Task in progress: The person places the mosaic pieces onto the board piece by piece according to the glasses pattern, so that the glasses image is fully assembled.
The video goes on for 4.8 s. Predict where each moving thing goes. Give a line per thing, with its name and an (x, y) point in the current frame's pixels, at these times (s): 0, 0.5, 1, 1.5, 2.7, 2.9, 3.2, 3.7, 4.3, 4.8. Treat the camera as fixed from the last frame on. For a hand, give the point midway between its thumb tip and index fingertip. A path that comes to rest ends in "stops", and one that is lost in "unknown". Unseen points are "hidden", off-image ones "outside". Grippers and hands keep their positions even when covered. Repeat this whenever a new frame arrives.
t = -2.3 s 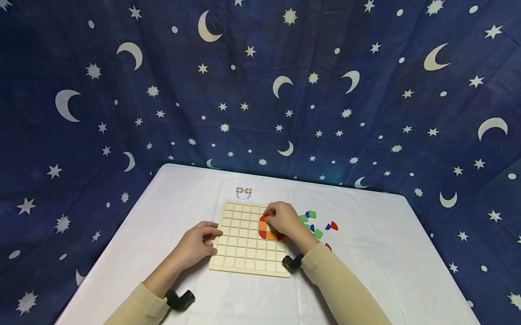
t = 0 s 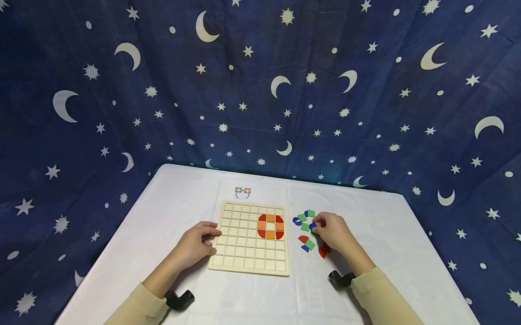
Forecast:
blue semicircle tile: (313, 225) (287, 241) (279, 244) stops
blue semicircle tile: (305, 248) (305, 248) (305, 248) (305, 248) (305, 248) (305, 248) (304, 247) (296, 248) (280, 254) (278, 254)
right hand: (314, 228) (286, 246) (279, 248) (280, 248) (315, 244) (309, 251) (305, 251) (296, 253) (281, 259) (280, 259)

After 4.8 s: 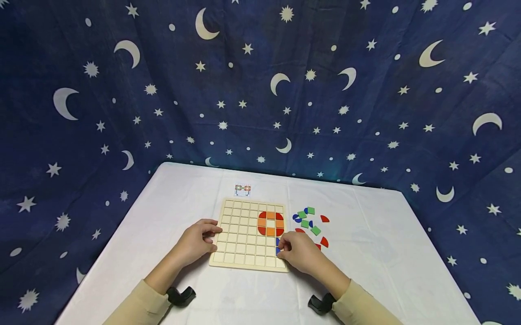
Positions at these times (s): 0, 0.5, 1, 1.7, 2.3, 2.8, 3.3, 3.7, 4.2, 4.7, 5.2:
blue semicircle tile: (298, 220) (298, 220) (298, 220) (297, 221) (274, 251) (271, 259) stops
green square tile: (304, 238) (304, 238) (304, 238) (304, 238) (304, 238) (304, 238) (304, 238) (304, 238) (304, 238) (303, 238) (292, 239)
right hand: (280, 256) (294, 242) (313, 224) (300, 225) (276, 255) (273, 263) (273, 264) (276, 261) (299, 245) (309, 241) (297, 244)

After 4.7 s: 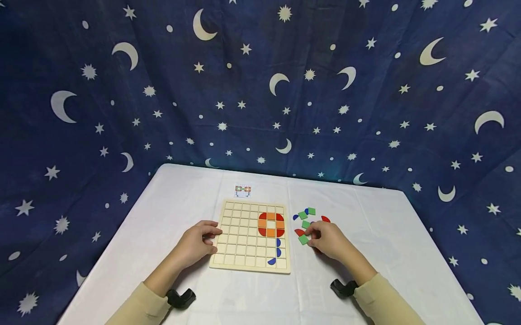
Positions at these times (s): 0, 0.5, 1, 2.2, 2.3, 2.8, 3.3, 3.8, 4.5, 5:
green square tile: (304, 239) (293, 240) (292, 230) (253, 222) stops
right hand: (309, 242) (297, 245) (296, 234) (256, 226) (256, 225) (255, 225) (267, 225) (294, 228) (310, 226) (304, 227)

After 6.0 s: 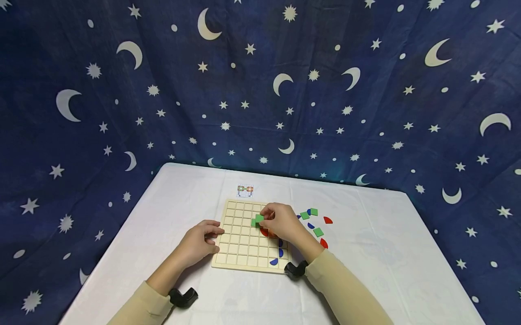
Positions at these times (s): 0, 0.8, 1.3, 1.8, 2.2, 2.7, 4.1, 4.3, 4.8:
green square tile: (260, 218) (247, 222) stops
right hand: (261, 221) (246, 225) (248, 224) (260, 223) (279, 227) (308, 231) (298, 235) stops

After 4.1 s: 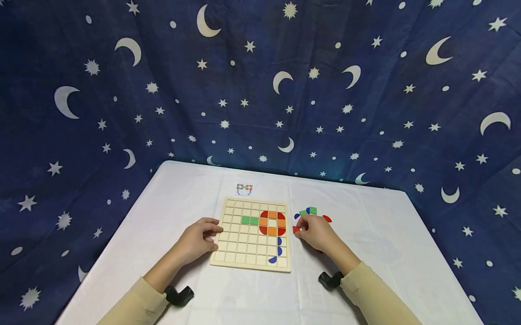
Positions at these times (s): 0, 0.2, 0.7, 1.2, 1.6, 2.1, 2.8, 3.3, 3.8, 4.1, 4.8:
red quarter-circle tile: (296, 229) (295, 229) (295, 229) (279, 217) (255, 213) (246, 213) stops
right hand: (297, 234) (294, 233) (294, 232) (277, 221) (254, 215) (245, 215) (249, 215) (249, 214) (262, 216) (283, 222) (318, 232)

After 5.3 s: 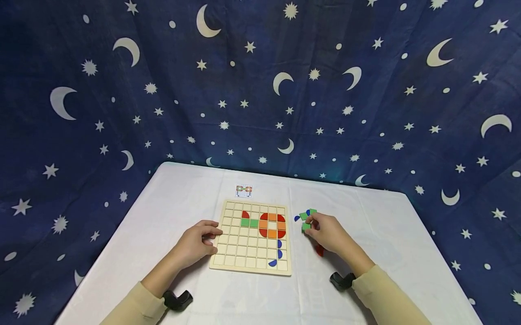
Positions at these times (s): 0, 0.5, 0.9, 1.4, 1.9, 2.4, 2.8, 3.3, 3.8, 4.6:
green square tile: (306, 227) (273, 218) (255, 213) (238, 212) stops
right hand: (308, 230) (274, 221) (255, 214) (238, 215) (238, 215) (241, 214) (255, 214) (286, 223) (318, 238) (315, 254)

